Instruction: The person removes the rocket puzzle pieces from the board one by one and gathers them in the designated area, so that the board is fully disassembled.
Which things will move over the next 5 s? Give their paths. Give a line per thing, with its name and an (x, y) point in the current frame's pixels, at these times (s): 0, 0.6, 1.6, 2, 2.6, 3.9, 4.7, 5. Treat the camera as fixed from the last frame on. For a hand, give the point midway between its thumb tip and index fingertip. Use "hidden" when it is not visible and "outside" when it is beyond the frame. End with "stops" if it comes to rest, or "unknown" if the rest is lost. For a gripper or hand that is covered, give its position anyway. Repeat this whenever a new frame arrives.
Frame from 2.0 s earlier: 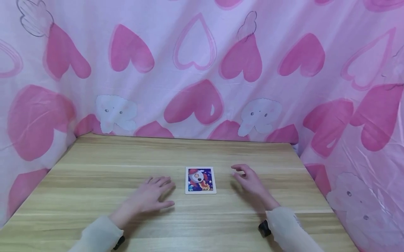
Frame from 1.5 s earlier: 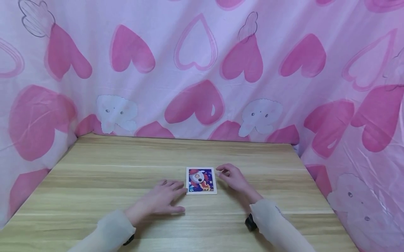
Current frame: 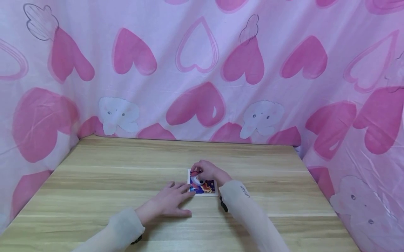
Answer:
red and pink corner puzzle piece: (194, 174) (194, 173) (195, 173) (195, 172) (203, 170) (223, 175) stops
right hand: (195, 176) (194, 176) (196, 173) (197, 172) (204, 169) (225, 173) stops

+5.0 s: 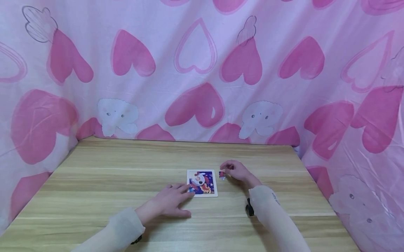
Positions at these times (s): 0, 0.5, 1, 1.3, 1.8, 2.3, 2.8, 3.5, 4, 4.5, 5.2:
white and purple edge puzzle piece: (201, 175) (201, 175) (201, 175) (201, 175) (202, 175) (202, 175) (201, 174) (205, 173) (215, 175) (226, 175) (236, 175)
right hand: (223, 171) (211, 174) (201, 176) (200, 177) (200, 177) (200, 177) (201, 175) (207, 171) (217, 173) (229, 173) (238, 172)

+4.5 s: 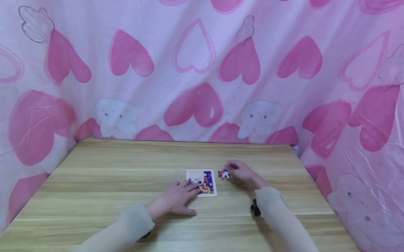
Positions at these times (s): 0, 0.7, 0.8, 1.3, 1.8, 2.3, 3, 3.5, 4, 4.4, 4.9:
white and purple edge puzzle piece: (225, 174) (235, 175) (235, 175) (236, 175) hidden hidden hidden hidden hidden hidden hidden
right hand: (228, 172) (237, 172) (237, 172) (237, 172) (222, 174) (210, 176) (207, 177) (208, 176) (209, 176) (208, 176) (210, 173)

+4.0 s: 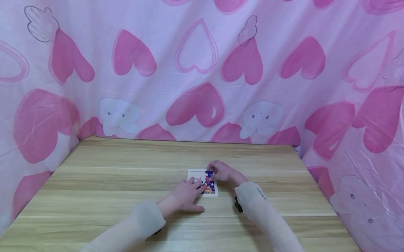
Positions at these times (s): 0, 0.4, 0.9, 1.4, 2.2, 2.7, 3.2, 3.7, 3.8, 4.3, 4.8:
dark blue corner puzzle piece: (209, 174) (209, 173) (210, 173) (215, 174) (235, 174) (250, 175) stops
right hand: (210, 176) (210, 176) (211, 173) (217, 173) (237, 172) (253, 173) (256, 174) (256, 174) (256, 173) (237, 171) (211, 175)

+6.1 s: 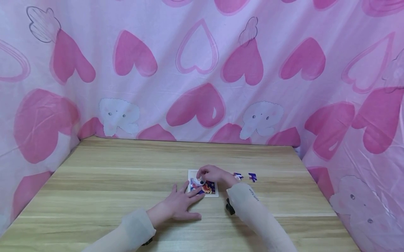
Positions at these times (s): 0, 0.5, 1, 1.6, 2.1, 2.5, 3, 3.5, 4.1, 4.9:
pink and white edge puzzle piece: (195, 182) (195, 181) (197, 179) (215, 183) (227, 188) stops
right hand: (200, 179) (199, 180) (200, 177) (218, 182) (231, 186) (230, 187) (221, 184) (207, 180) stops

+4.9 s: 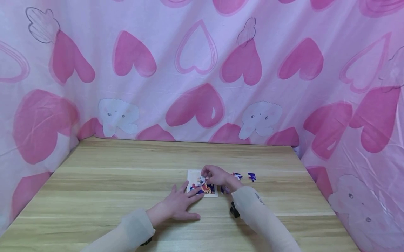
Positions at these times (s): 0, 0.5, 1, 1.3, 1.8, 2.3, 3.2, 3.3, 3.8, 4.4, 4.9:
white center puzzle piece with dark spot: (202, 181) (202, 181) (209, 183) (217, 186) (231, 188) (240, 189) (240, 190) (240, 190) hidden hidden hidden
right hand: (204, 181) (204, 177) (213, 179) (220, 182) (234, 183) (242, 186) (240, 184) (238, 183) (221, 184) (209, 184) (209, 185)

